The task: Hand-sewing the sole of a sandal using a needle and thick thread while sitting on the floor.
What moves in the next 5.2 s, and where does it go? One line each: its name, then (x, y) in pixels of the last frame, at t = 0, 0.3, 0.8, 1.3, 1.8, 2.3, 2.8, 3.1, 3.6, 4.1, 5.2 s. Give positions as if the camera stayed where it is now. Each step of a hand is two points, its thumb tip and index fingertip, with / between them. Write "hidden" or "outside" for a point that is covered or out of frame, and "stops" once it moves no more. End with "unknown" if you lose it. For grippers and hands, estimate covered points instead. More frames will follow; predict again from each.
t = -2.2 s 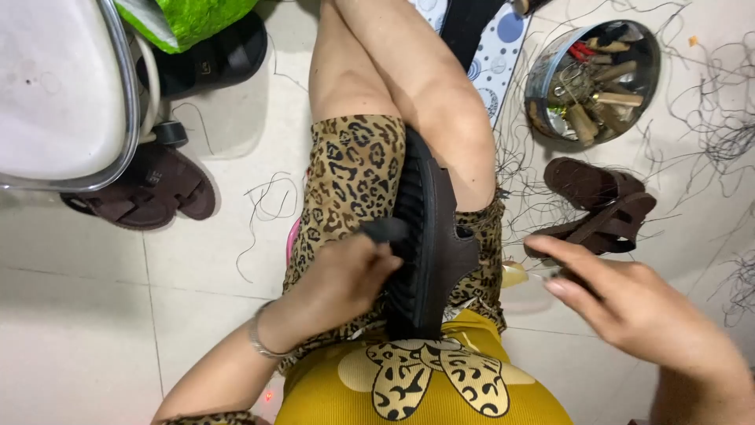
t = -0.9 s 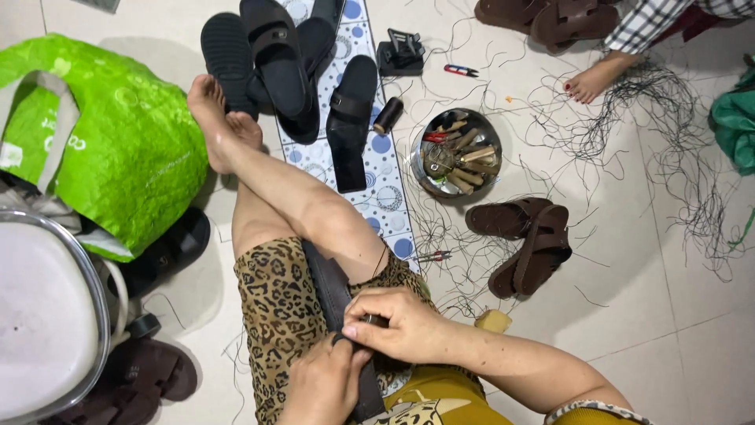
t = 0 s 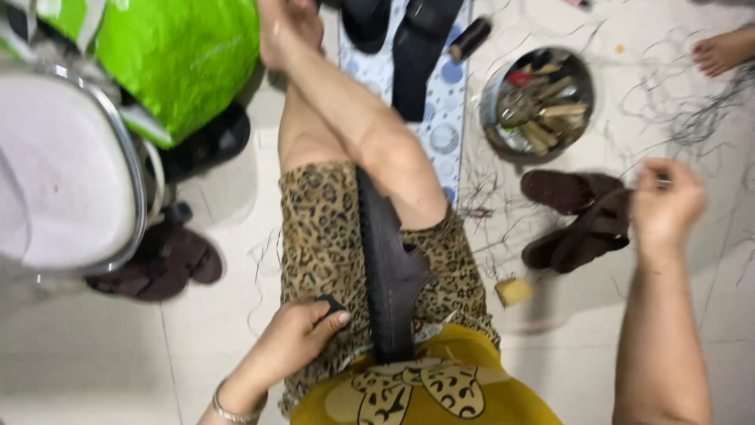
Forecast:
dark brown sandal with black ridged sole: (389, 269) (389, 269) (389, 269) (387, 263) (394, 253) (377, 267) (391, 255) (390, 264) (397, 256) (395, 255) (390, 255)
wooden-handled sewing awl: (661, 183) (471, 279) (465, 269) (467, 274) (449, 245) hidden hidden hidden (473, 295) (443, 285) (425, 283)
thick black sewing thread: (430, 250) (426, 263) (455, 246) hidden hidden hidden hidden hidden hidden hidden hidden
left hand: (345, 318)/(313, 340) (325, 268)/(349, 274) (226, 167)/(253, 184) (402, 339)/(376, 307) (397, 324)/(373, 269) (406, 328)/(359, 258) (399, 346)/(372, 259) (331, 268)/(314, 229) (390, 318)/(378, 222) (390, 318)/(378, 227) (367, 288)/(374, 284)
right hand: (650, 179)/(648, 168) (441, 287)/(433, 249) (443, 250)/(452, 283) (440, 276)/(435, 237) (454, 246)/(422, 218) (403, 298)/(403, 250) (418, 291)/(416, 243) (476, 290)/(462, 248) (473, 317)/(442, 289) (451, 304)/(414, 284) (421, 291)/(413, 256)

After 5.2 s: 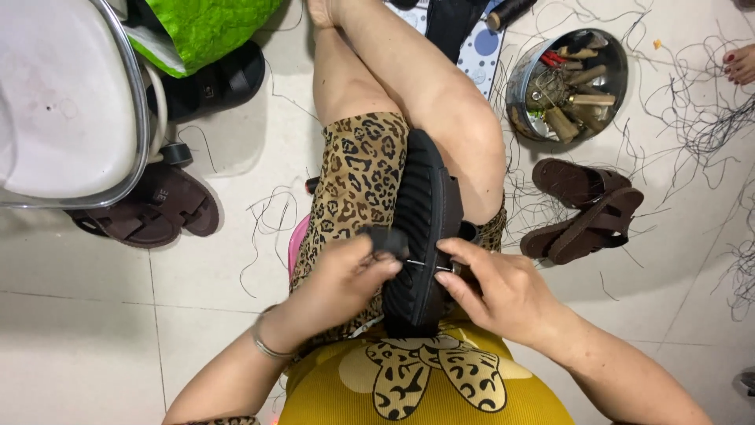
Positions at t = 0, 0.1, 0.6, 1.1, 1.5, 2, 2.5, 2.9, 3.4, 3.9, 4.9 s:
wooden-handled sewing awl: (454, 268) (455, 268) (519, 290) (492, 270) (493, 276) (495, 281) (515, 259) (485, 271) (475, 268) (443, 258) (518, 259)
thick black sewing thread: hidden hidden (454, 280) (450, 264) (469, 217) (469, 213) (470, 210) (473, 211) (477, 212) (481, 212) (484, 216)
left hand: (393, 265)/(399, 261) (403, 272)/(413, 274) (342, 226)/(325, 218) (437, 286)/(421, 292) (377, 250)/(385, 200) (415, 221)/(404, 257) (296, 90)/(313, 111) (390, 247)/(380, 172) (409, 287)/(411, 187) (394, 262)/(386, 249) (445, 271)/(424, 282)
right hand: (447, 275)/(445, 239) (450, 272)/(449, 240) (487, 296)/(481, 296) (456, 274)/(447, 275) (509, 208)/(506, 200) (477, 292)/(468, 246) (500, 234)/(500, 270) (476, 288)/(455, 256) (488, 288)/(442, 256) (441, 266)/(433, 235) (482, 264)/(484, 271)

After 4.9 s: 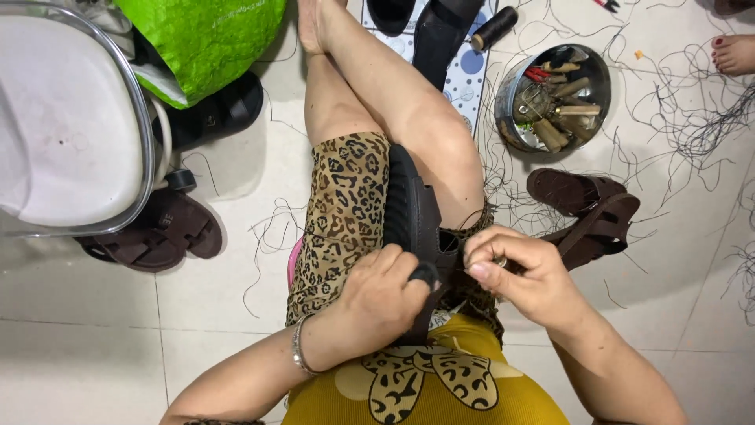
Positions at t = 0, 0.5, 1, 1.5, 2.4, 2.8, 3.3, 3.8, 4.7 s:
wooden-handled sewing awl: (505, 264) (482, 261) (477, 243) (435, 282) (517, 300) (499, 255) (471, 268) (467, 261) (448, 262)
thick black sewing thread: (470, 224) (466, 224) (468, 220) hidden hidden (460, 252) hidden hidden (471, 219)
left hand: (435, 278)/(415, 289) (423, 288)/(403, 300) (428, 258)/(423, 271) (348, 289)/(379, 289) (356, 164)/(358, 167) (267, 103)/(281, 135) (398, 294)/(389, 199) (400, 285)/(396, 194) (381, 262)/(390, 259)
right hand: (471, 271)/(474, 278) (458, 270)/(452, 276) (453, 252)/(448, 246) (424, 263)/(421, 269) (487, 303)/(483, 304) (488, 240)/(480, 267) (467, 285)/(436, 260) (469, 278)/(433, 253) (438, 271)/(438, 231)

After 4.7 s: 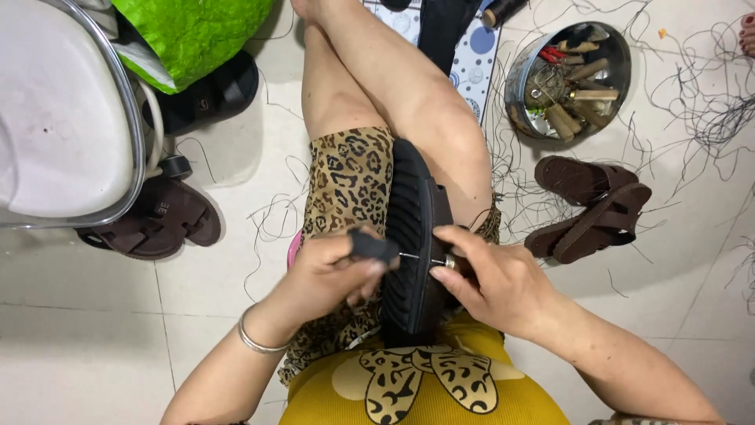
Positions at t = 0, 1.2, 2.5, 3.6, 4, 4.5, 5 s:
wooden-handled sewing awl: (451, 262) (460, 247) (565, 210) (422, 253) (449, 260) (512, 266) (517, 270)
thick black sewing thread: (477, 220) (441, 242) (584, 184) (461, 221) (472, 225) (475, 235) (469, 258)
left hand: (380, 265)/(390, 262) (393, 262)/(383, 254) (238, 113)/(214, 119) (404, 280)/(396, 187) (380, 273)/(389, 272) (426, 312)/(417, 319) (427, 289)/(407, 299)
right hand: (440, 271)/(441, 229) (437, 243)/(453, 247) (552, 214)/(571, 159) (421, 257)/(436, 255) (437, 269)/(438, 230) (482, 280)/(471, 273) (477, 280)/(468, 252)

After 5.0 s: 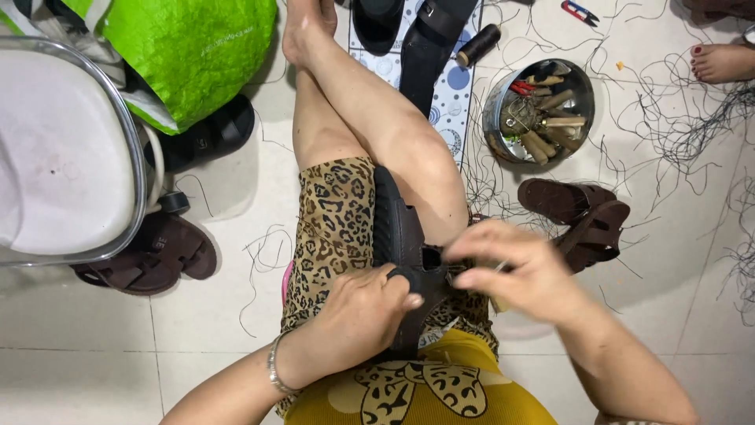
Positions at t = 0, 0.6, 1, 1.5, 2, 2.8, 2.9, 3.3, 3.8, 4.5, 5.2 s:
wooden-handled sewing awl: (495, 272) (459, 284) (654, 161) (499, 292) (533, 218) (458, 256) (456, 255) (411, 250) (454, 259) (479, 278) (473, 297)
thick black sewing thread: (451, 262) (413, 289) (437, 238) (456, 268) (459, 224) (457, 212) (457, 212) (457, 212) (455, 219) (452, 221) (451, 224)
left hand: (414, 294)/(394, 305) (383, 351)/(378, 357) (361, 278)/(336, 305) (339, 183)/(328, 202) (246, 128)/(251, 150) (393, 287)/(374, 248) (395, 286)/(390, 210) (394, 282)/(380, 207) (407, 274)/(385, 273) (369, 253)/(359, 215) (366, 260)/(362, 248)
right hand: (460, 284)/(450, 258) (427, 300)/(408, 296) (639, 148)/(641, 143) (476, 301)/(468, 296) (515, 208)/(527, 165) (459, 276)/(423, 252) (467, 275)/(424, 245) (409, 253)/(415, 238) (446, 265)/(427, 241) (448, 288)/(446, 281) (447, 314)/(444, 316)

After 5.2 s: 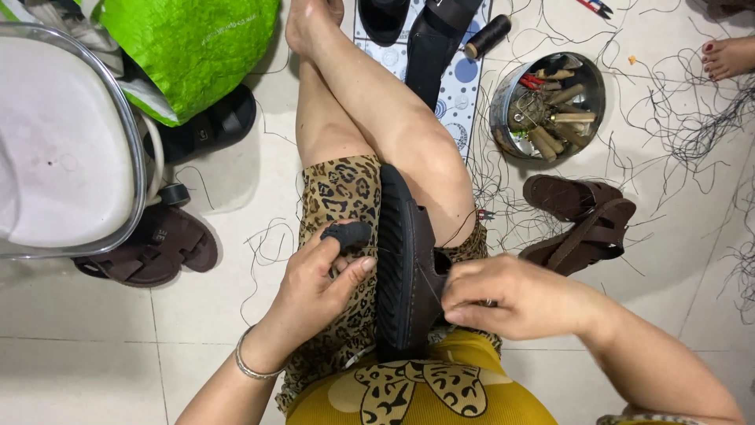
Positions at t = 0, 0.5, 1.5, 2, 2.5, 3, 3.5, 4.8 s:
wooden-handled sewing awl: (479, 303) (693, 161) (535, 218) (461, 257) (430, 255) (428, 255) (506, 267) (473, 269)
thick black sewing thread: (458, 229) (448, 251) (461, 239) (468, 222) (461, 235) (454, 248) (446, 262) (439, 256)
left hand: (369, 264)/(366, 251) (373, 289)/(340, 308) (237, 106)/(256, 134) (393, 287)/(388, 218) (404, 276)/(371, 247) (380, 256)/(378, 256) (376, 242)/(364, 222) (385, 177)/(378, 209)
right hand: (451, 320)/(449, 322) (727, 112)/(713, 111) (511, 194)/(503, 185) (461, 274)/(422, 254) (427, 257)/(439, 252) (429, 266)/(420, 238) (482, 284)/(479, 293) (459, 271)/(447, 262)

